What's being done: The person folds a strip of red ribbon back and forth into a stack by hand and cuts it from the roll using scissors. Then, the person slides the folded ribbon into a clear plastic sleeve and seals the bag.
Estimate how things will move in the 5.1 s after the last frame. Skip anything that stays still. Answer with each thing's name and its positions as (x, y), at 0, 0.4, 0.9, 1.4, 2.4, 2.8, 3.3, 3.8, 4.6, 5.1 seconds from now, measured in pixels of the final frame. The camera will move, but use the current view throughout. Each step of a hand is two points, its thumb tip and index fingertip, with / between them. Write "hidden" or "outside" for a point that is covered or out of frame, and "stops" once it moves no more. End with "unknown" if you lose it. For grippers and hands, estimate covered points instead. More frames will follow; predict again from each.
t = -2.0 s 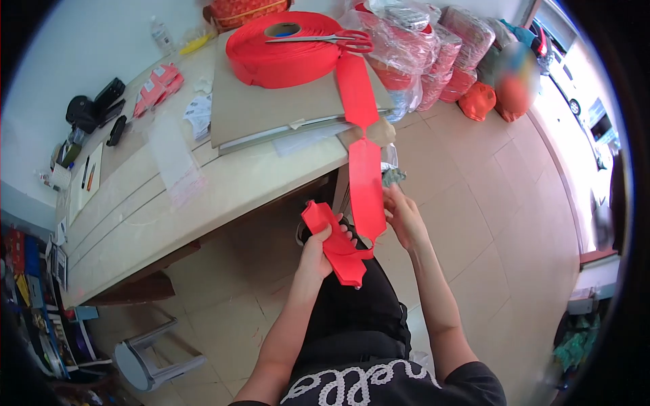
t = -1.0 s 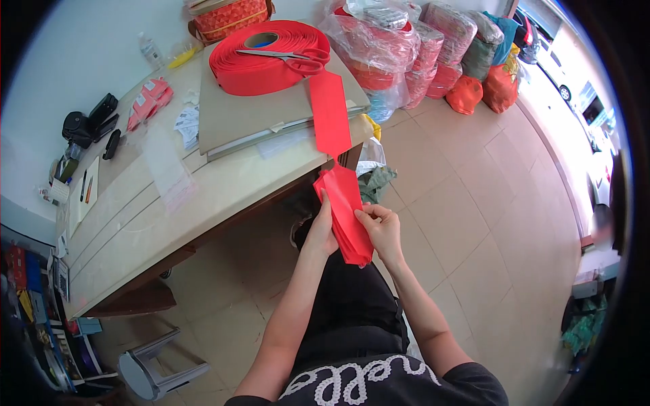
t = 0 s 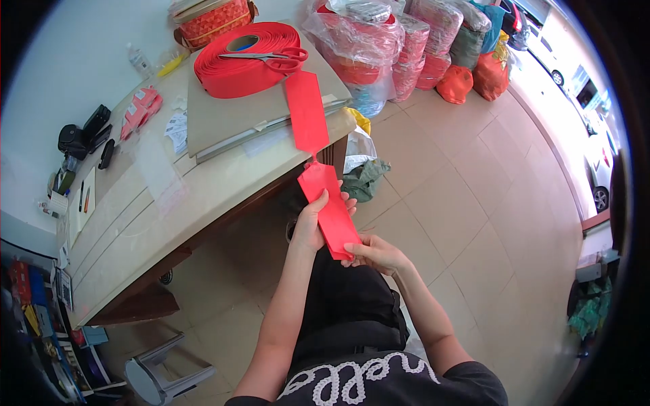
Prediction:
folded red ribbon stack: (330, 211) (329, 213) (328, 213) (332, 217) (310, 220) (310, 215) (306, 216) (313, 215) (313, 219) (308, 218)
red-handled scissors: (268, 57) (268, 57) (268, 57) (268, 57) (268, 57) (261, 55) (402, 172) (368, 186) (352, 187) (347, 182)
left hand: (325, 189)/(339, 183) (324, 191)/(335, 183) (323, 191)/(332, 183) (334, 195)/(348, 188) (317, 210)/(332, 212) (315, 206)/(330, 209) (313, 207)/(324, 211) (319, 206)/(329, 211) (317, 206)/(330, 210) (312, 206)/(326, 211)
right hand: (347, 244)/(340, 250) (350, 249)/(340, 253) (349, 255)/(339, 262) (337, 265)/(325, 267) (324, 77)/(324, 65) (277, 64)/(273, 53) (413, 201)/(408, 169) (387, 204)/(369, 181) (374, 198)/(355, 189) (368, 194)/(357, 184)

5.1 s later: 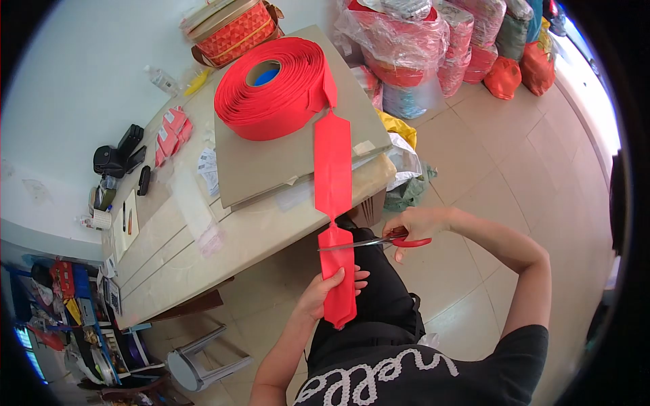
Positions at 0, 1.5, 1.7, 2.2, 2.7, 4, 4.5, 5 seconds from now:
folded red ribbon stack: (338, 277) (275, 323) (286, 333) (321, 379) (290, 347) (276, 324) (278, 332) (264, 330)
red-handled scissors: (381, 241) (258, 77) stops
left hand: (342, 268)/(357, 267) (276, 321)/(292, 311) (287, 335)/(304, 325) (323, 376)/(342, 365) (292, 346)/(307, 344) (269, 315)/(287, 306) (272, 323)/(295, 318) (251, 324)/(269, 308)
right hand: (397, 263)/(390, 241) (253, 88)/(249, 75) (254, 273)/(249, 251) (302, 351)/(298, 342) (255, 342)/(235, 327) (257, 297)/(249, 277) (251, 295)/(250, 295) (221, 258)/(216, 245)

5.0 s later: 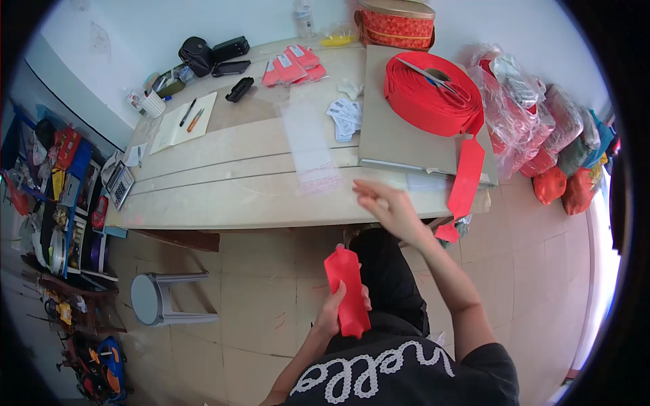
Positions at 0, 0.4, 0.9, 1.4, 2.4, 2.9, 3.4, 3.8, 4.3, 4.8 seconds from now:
folded red ribbon stack: (347, 291) (324, 286) (314, 285) (314, 284) (328, 264) (331, 269) (328, 265) (327, 262) (342, 246) (425, 221)
white barcode label: hidden hidden (339, 101) (333, 84) (330, 265) (333, 270) (333, 263) (332, 263) (348, 248) (428, 226)
left hand: (340, 280)/(360, 271) (310, 275)/(325, 256) (298, 275)/(313, 256) (298, 272)/(313, 252) (323, 254)/(327, 237) (320, 252)/(323, 234) (312, 247)/(314, 235) (315, 249)/(318, 236) (303, 245)/(306, 229) (297, 157)/(287, 161)
right hand: (364, 199)/(357, 185) (346, 116)/(347, 107) (339, 119)/(343, 105) (342, 92)/(343, 90) (343, 264)/(354, 247) (347, 275)/(346, 272) (350, 291)/(343, 271) (356, 280)/(349, 270) (374, 268)/(371, 259) (441, 256)/(442, 244)

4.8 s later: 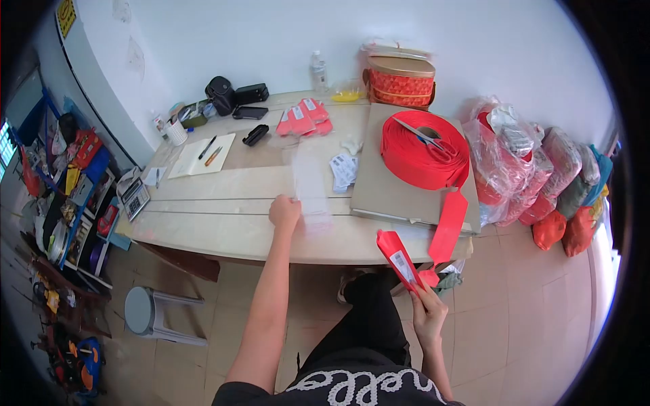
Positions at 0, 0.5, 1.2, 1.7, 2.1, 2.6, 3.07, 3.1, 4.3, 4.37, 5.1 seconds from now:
folded red ribbon stack: (400, 263) (395, 261) (391, 260) (405, 261) (395, 261) (369, 283) (348, 282) stops
white barcode label: (403, 267) (398, 265) (394, 264) (408, 265) (399, 266) (373, 287) (354, 285) stops
clear plastic sleeve: (303, 191) (282, 206) (253, 248) (295, 228) (289, 239) (309, 262) (308, 264) (308, 264) (307, 258) stops
left hand: (298, 202)/(289, 204) (282, 226)/(282, 228) (242, 248)/(242, 245) (314, 237)/(296, 241) (295, 237)/(277, 233) (296, 247)/(294, 245) (302, 252)/(296, 245) (302, 252)/(296, 244) (297, 249)/(314, 244) (296, 249)/(315, 243) (301, 256)/(328, 251)
right hand: (414, 294)/(415, 284) (409, 291)/(411, 281) (409, 288)/(409, 280) (420, 291)/(420, 282) (413, 291)/(414, 282) (390, 309)/(389, 299) (373, 307)/(371, 299) stops

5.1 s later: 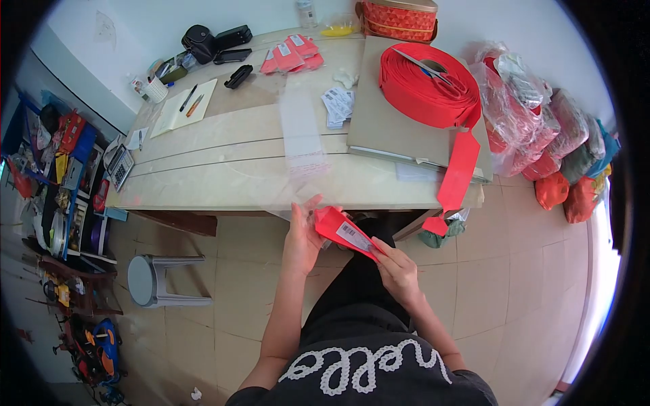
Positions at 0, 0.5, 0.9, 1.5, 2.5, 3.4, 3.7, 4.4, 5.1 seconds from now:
folded red ribbon stack: (347, 233) (344, 232) (341, 231) (340, 223) (329, 230) (328, 225) (326, 222) (321, 210) (324, 209)
white barcode label: (354, 236) (351, 237) (346, 233) (345, 227) (337, 235) (332, 227) (331, 224) (325, 210) (329, 209)
clear plastic sleeve: (301, 206) (299, 204) (300, 209) (315, 212) (315, 222) (319, 221) (319, 221) (325, 216) (330, 218)
left hand: (292, 204)/(323, 196) (298, 211)/(334, 206) (310, 218)/(342, 213) (338, 236)/(354, 227) (318, 214)/(326, 207) (312, 208)/(325, 204) (319, 210)/(334, 206) (325, 210)/(342, 206) (326, 209)/(346, 207)
right hand: (377, 262)/(374, 250) (373, 261)/(370, 250) (364, 258)/(362, 249) (365, 253)/(363, 241) (353, 259)/(351, 248) (365, 257)/(363, 244) (364, 256)/(364, 246) (352, 245)/(352, 235) (355, 247)/(353, 237)

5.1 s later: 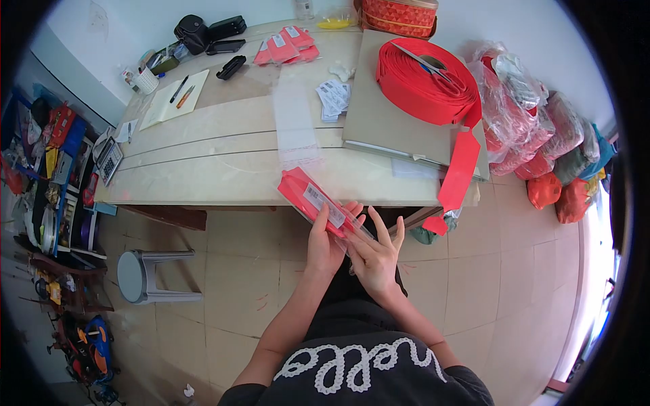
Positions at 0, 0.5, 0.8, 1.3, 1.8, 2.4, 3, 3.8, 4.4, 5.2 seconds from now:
folded red ribbon stack: (319, 205) (314, 217) (316, 221) (293, 230) (323, 264) (333, 260) (304, 254) (286, 246) stops
white barcode label: (324, 205) (305, 211) (298, 206) (276, 214) (315, 250) (326, 246) (292, 234) (266, 229) stops
clear plastic sleeve: (325, 214) (326, 236) (329, 242) (304, 246) (323, 264) (333, 264) (308, 267) (294, 259) stops
left hand: (322, 205)/(342, 204) (294, 209)/(326, 204) (305, 218)/(330, 210) (294, 237)/(314, 225) (325, 278)/(344, 268) (339, 285)/(351, 270) (266, 240)/(310, 221) (242, 240)/(277, 210) stops
right hand: (351, 245)/(349, 235) (389, 260)/(388, 242) (360, 291)/(365, 255) (367, 289)/(356, 274) (313, 223)/(305, 199) (335, 197)/(319, 197) (348, 222)/(343, 199) (336, 300)/(316, 278) (327, 301)/(312, 277) (325, 299)/(313, 278)

